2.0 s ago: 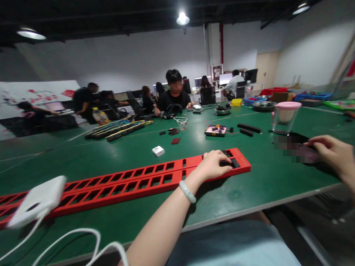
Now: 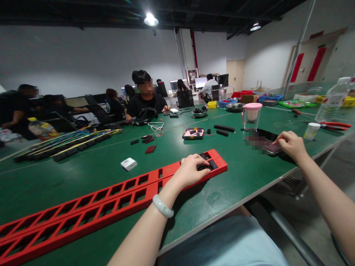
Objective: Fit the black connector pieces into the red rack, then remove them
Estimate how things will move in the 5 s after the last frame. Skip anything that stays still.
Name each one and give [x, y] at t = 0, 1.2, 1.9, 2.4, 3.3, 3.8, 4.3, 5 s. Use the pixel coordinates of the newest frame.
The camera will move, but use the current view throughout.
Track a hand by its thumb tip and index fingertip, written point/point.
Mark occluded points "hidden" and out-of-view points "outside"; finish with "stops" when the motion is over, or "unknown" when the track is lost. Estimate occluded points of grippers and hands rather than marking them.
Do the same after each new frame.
left hand: [210, 171]/[210, 166] [200, 160]/[202, 160] [188, 157]/[191, 157] [185, 158]/[189, 156] stops
right hand: [279, 141]/[275, 143] [285, 139]/[282, 142] [283, 140]/[278, 143] [283, 141]/[277, 143] [278, 141]/[273, 143] [281, 140]/[277, 142] [278, 142]/[272, 143] [273, 142]/[267, 142]

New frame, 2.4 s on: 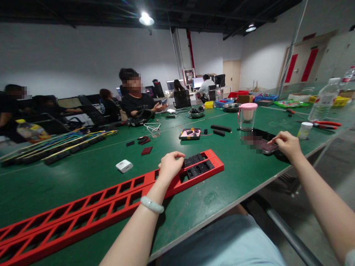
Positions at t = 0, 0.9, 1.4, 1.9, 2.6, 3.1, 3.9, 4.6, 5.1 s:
right hand: [278, 141]/[273, 142] [273, 141]/[269, 143] [276, 139]/[272, 142] [273, 141]/[267, 143] [268, 141]/[263, 142] [270, 140]/[266, 141] [272, 141]/[266, 141] [275, 139]/[270, 141] [273, 142]/[268, 145]

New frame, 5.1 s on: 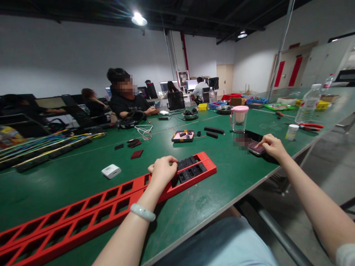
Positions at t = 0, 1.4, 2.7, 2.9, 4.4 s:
first bunch of black connector pieces: [186, 162] [186, 162] [184, 165] [180, 166] [177, 166]
left hand: [175, 164]/[178, 163] [175, 163]/[178, 163] [162, 165]/[169, 160] [162, 166]/[168, 161] [168, 166]/[173, 163]
right hand: [264, 145]/[260, 147] [258, 147]/[252, 144] [193, 161]/[196, 157] [176, 172]/[188, 165] [174, 169]/[182, 164]

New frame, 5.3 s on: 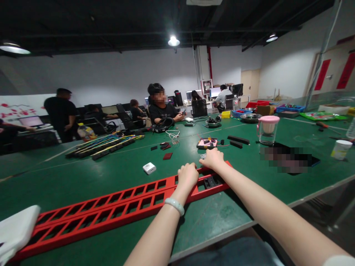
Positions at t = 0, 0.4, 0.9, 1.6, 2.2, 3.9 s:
right hand: [201, 159]/[209, 154] [198, 165]/[207, 158] [201, 181]/[213, 171] [206, 184]/[214, 174] [206, 183]/[211, 175] [209, 167]/[208, 166]

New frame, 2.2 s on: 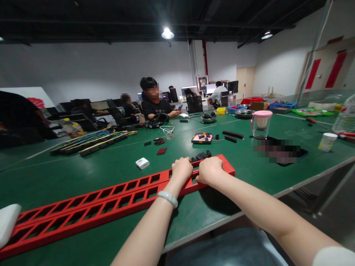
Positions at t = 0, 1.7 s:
right hand: [200, 177]/[204, 170] [203, 162]/[201, 161]

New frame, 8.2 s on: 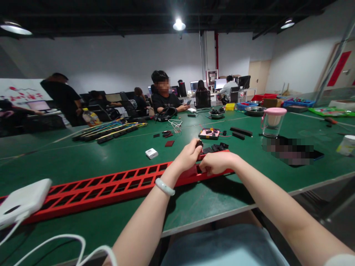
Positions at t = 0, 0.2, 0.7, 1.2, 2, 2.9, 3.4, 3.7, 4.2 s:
long red slotted rack: [122, 186] [121, 186] [120, 182] [114, 184] [113, 184] [133, 182] [116, 190] [105, 194] [116, 186]
small black connector pieces: [199, 145] [198, 149] [190, 141] [186, 140] [186, 192] [183, 199] [204, 152] [197, 143] [194, 150]
left hand: [202, 146]/[202, 147] [199, 148]/[199, 152] [197, 142]/[192, 142] [195, 141]/[189, 141] [193, 190]/[187, 179] [184, 194]/[190, 189] [201, 154]/[209, 152] [193, 144]/[198, 143] [195, 152]/[194, 152]
right hand: [212, 172]/[208, 175] [212, 169]/[208, 171] [210, 162]/[207, 164] [206, 165]/[208, 163] [205, 167]/[207, 164] [207, 176]/[207, 171] unknown

